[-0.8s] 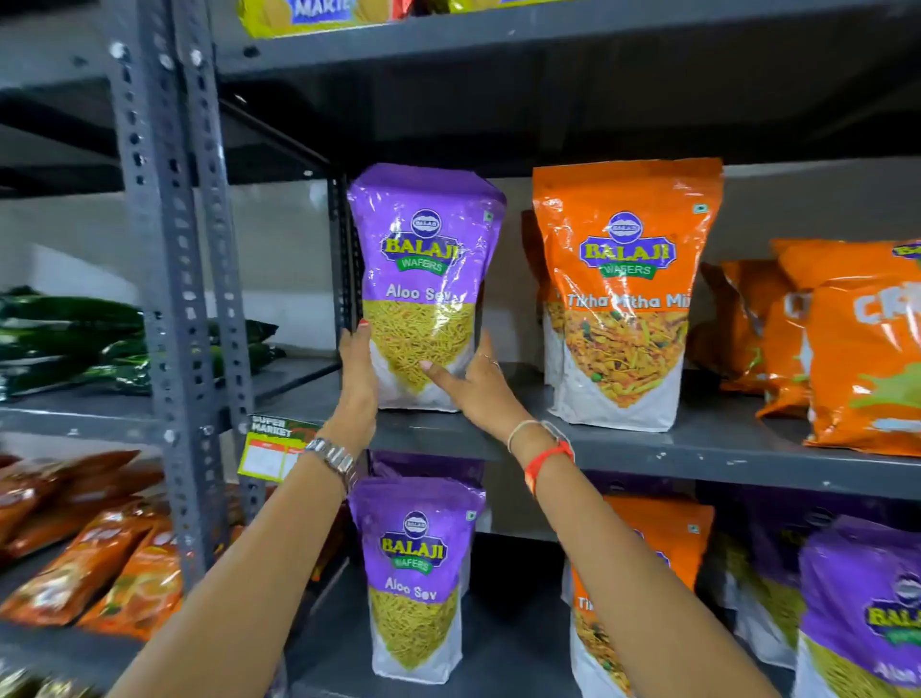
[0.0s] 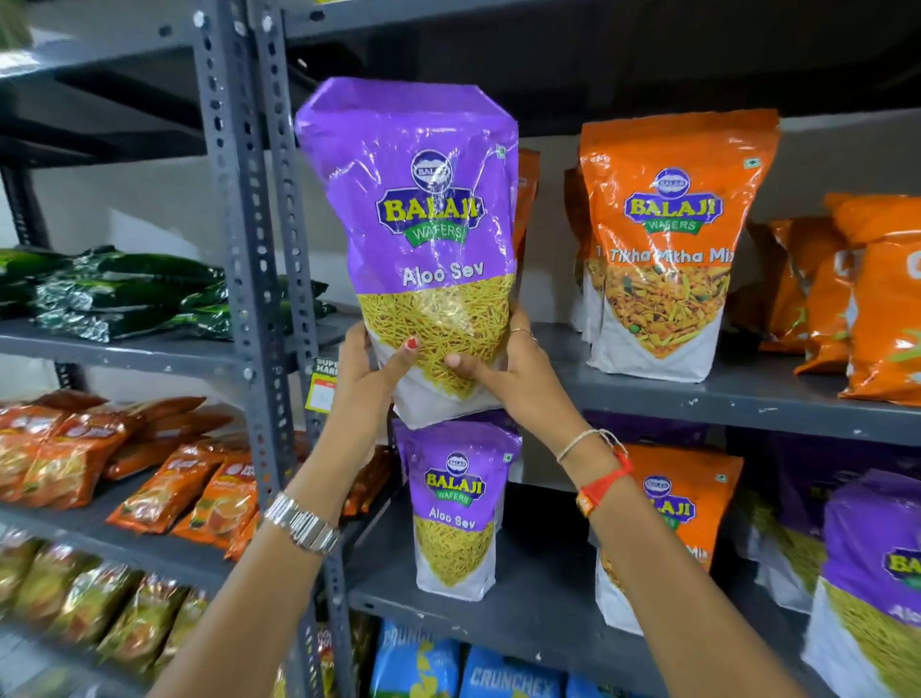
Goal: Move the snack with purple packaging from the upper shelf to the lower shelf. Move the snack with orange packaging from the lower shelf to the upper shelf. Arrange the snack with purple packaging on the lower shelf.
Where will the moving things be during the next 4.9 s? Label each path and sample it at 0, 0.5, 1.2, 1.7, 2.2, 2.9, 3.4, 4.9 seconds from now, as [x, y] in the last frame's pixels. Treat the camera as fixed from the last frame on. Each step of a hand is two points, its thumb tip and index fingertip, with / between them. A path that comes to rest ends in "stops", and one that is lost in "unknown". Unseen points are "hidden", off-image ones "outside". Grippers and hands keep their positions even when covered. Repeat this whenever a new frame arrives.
purple Balaji Aloo Sev snack bag: [424, 256] [440, 484] [525, 529] stops
orange Balaji Tikha Mitha Mix snack bag: [669, 533] [669, 533] [669, 533] [669, 533] [653, 523] [658, 499] [549, 270] [465, 310]
left hand: [414, 347]/[401, 323] [441, 594]/[410, 547] [527, 610]/[495, 575] [548, 606]/[519, 574] [638, 571]/[607, 544] [616, 548]/[597, 524] [517, 325]/[508, 318] [430, 365]/[423, 362]
right hand: [441, 359]/[481, 299] [458, 599]/[490, 507] [534, 612]/[555, 551] [625, 609]/[649, 582] [658, 607]/[689, 575] [672, 610]/[697, 563] [577, 373]/[605, 340] [561, 430]/[572, 413]

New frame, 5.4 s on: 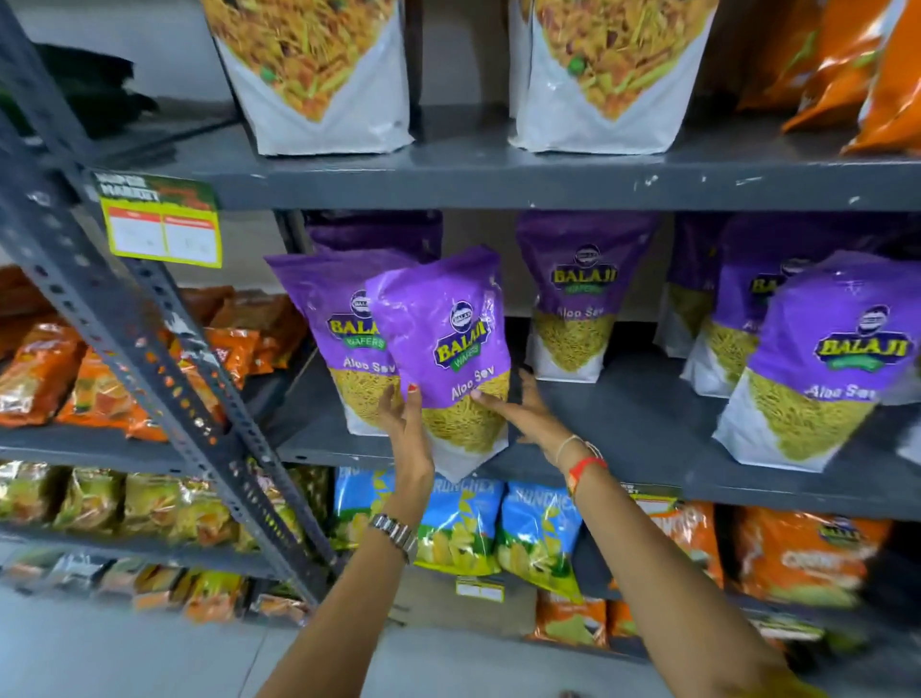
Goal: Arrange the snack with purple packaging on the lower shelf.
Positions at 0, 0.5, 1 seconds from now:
purple Balaji Aloo Sev snack bag: [453, 360] [503, 345] [589, 344]
left hand: [413, 389]/[393, 382] [469, 372]/[462, 353] [551, 351]/[557, 358]
right hand: [471, 391]/[511, 368] [511, 385]/[523, 369] [584, 375]/[605, 381]

